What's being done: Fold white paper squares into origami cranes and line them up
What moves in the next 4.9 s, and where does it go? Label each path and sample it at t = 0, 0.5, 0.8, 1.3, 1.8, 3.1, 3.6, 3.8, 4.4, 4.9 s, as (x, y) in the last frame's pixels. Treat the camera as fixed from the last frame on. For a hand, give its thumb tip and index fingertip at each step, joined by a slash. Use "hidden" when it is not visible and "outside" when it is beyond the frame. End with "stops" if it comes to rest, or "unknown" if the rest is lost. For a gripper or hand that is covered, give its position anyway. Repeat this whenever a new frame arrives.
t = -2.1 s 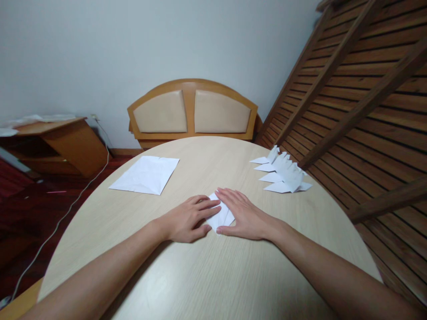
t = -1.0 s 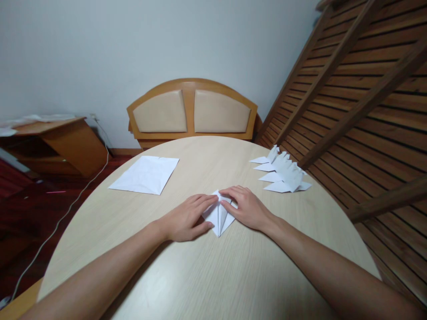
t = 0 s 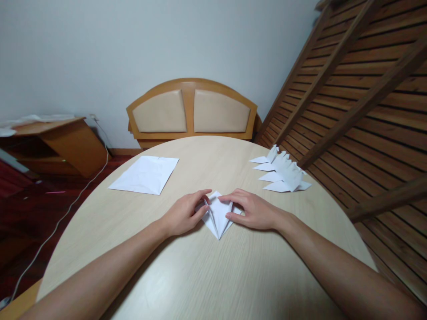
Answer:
partly folded white paper crane: (218, 214) (218, 214) (218, 214) (220, 217) (219, 217) (220, 225) (222, 235) (222, 235) (222, 235) (226, 238)
left hand: (208, 206)/(213, 192) (204, 213)/(213, 210) (206, 206)/(209, 209) (206, 209)/(209, 206) (204, 204)/(205, 196) (208, 200)/(211, 195) (213, 209)/(217, 200) (213, 208)/(216, 200) (213, 208)/(215, 211) (214, 213)/(210, 209)
right hand: (226, 216)/(216, 200) (228, 215)/(219, 204) (230, 216)/(220, 205) (228, 205)/(219, 203) (224, 198)/(226, 196) (222, 205)/(218, 197) (221, 200)/(219, 182) (220, 202)/(218, 185) (222, 193)/(219, 193) (221, 198)/(220, 198)

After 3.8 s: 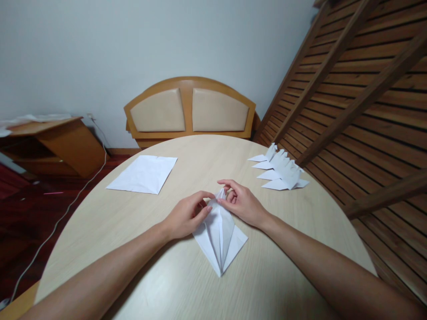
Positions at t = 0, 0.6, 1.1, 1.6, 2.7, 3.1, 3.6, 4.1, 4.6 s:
partly folded white paper crane: (220, 234) (221, 233) (224, 236) (219, 228) (216, 228) (216, 216) (212, 202) (212, 201) (215, 199)
left hand: (211, 207)/(215, 199) (212, 207)/(213, 209) (212, 212)/(209, 208) (207, 204)/(210, 203) (198, 192)/(198, 184) (207, 207)/(214, 194) (205, 205)/(202, 188) (204, 205)/(206, 190) (205, 210)/(208, 193)
right hand: (218, 200)/(217, 184) (221, 192)/(218, 192) (219, 197)/(218, 196) (216, 212)/(214, 208) (218, 239)/(208, 229) (222, 221)/(210, 213) (220, 221)/(209, 209) (221, 216)/(215, 206) (220, 220)/(213, 202)

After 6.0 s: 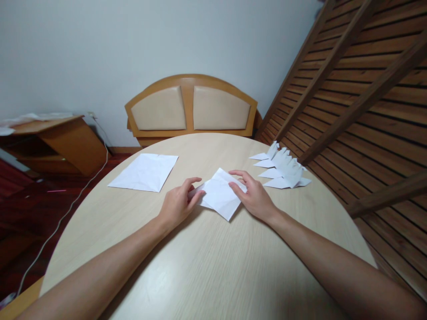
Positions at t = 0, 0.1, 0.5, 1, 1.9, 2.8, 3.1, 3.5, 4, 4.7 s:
partly folded white paper crane: (222, 194) (222, 195) (221, 195) (212, 192) (212, 192) (212, 190) (212, 190) (212, 187) (212, 187) (212, 197)
left hand: (201, 192)/(200, 181) (201, 192)/(200, 182) (209, 209)/(220, 198) (206, 205)/(211, 195) (213, 215)/(211, 198) (204, 201)/(212, 192) (205, 203)/(212, 200) (206, 202)/(212, 196) (208, 205)/(209, 192) (211, 214)/(211, 192)
right hand: (230, 183)/(228, 174) (230, 184)/(228, 175) (231, 185)/(228, 177) (234, 191)/(225, 185) (226, 198)/(221, 196) (226, 194)/(223, 194) (228, 194)/(221, 196) (214, 224)/(209, 196) (223, 220)/(217, 199) (225, 209)/(215, 199)

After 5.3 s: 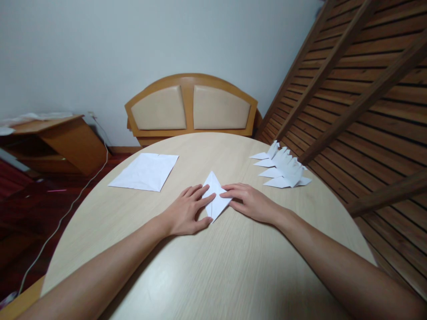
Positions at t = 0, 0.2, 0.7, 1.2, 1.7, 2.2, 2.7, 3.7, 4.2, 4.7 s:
left hand: (211, 221)/(216, 195) (211, 222)/(217, 195) (212, 225)/(221, 199) (212, 226)/(224, 197) (211, 223)/(222, 203) (211, 223)/(223, 203) (211, 223)/(222, 203) (210, 203)/(213, 188) (208, 204)/(212, 192) (202, 208)/(211, 195)
right hand: (230, 202)/(219, 197) (230, 200)/(220, 200) (223, 205)/(222, 203) (221, 199)/(219, 192) (219, 215)/(215, 186) (217, 226)/(213, 190) (225, 193)/(218, 189) (221, 200)/(218, 193) (226, 203)/(217, 193) (228, 198)/(223, 197)

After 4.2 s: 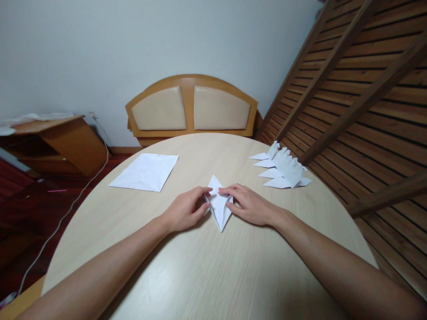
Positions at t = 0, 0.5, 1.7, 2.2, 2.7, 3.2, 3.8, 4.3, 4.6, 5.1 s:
partly folded white paper crane: (218, 203) (217, 203) (219, 206) (221, 211) (221, 212) (224, 216) (224, 214) (220, 207) (216, 204) (214, 203)
left hand: (209, 205)/(212, 192) (203, 208)/(212, 196) (205, 196)/(202, 194) (208, 198)/(211, 199) (209, 199)/(217, 193) (217, 209)/(219, 199) (213, 202)/(215, 200) (208, 195)/(206, 198) (201, 192)/(200, 191) (200, 195)/(198, 182)
right hand: (227, 204)/(217, 193) (228, 199)/(223, 198) (226, 194)/(228, 198) (226, 194)/(228, 196) (222, 198)/(222, 191) (219, 194)/(216, 191) (222, 191)/(220, 181) (212, 213)/(216, 176) (214, 215)/(214, 177) (216, 212)/(213, 183)

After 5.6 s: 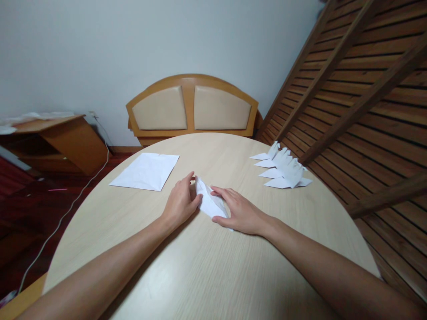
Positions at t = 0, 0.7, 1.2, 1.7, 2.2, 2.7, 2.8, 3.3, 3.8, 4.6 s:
partly folded white paper crane: (212, 203) (210, 194) (208, 193) (211, 192) (211, 192) (213, 195) (213, 195) (213, 195) (215, 194) (214, 189)
left hand: (199, 193)/(196, 174) (203, 197)/(201, 185) (200, 197)/(194, 182) (206, 202)/(212, 190) (206, 202)/(210, 189) (209, 202)/(210, 201) (208, 202)/(209, 201) (204, 199)/(207, 197) (205, 203)/(216, 199) (207, 205)/(212, 189)
right hand: (215, 220)/(209, 189) (226, 204)/(213, 199) (218, 221)/(214, 193) (219, 222)/(213, 193) (218, 222)/(211, 195) (221, 206)/(215, 203) (221, 204)/(215, 202) (223, 198)/(217, 198) (227, 197)/(216, 197) (216, 221)/(215, 189)

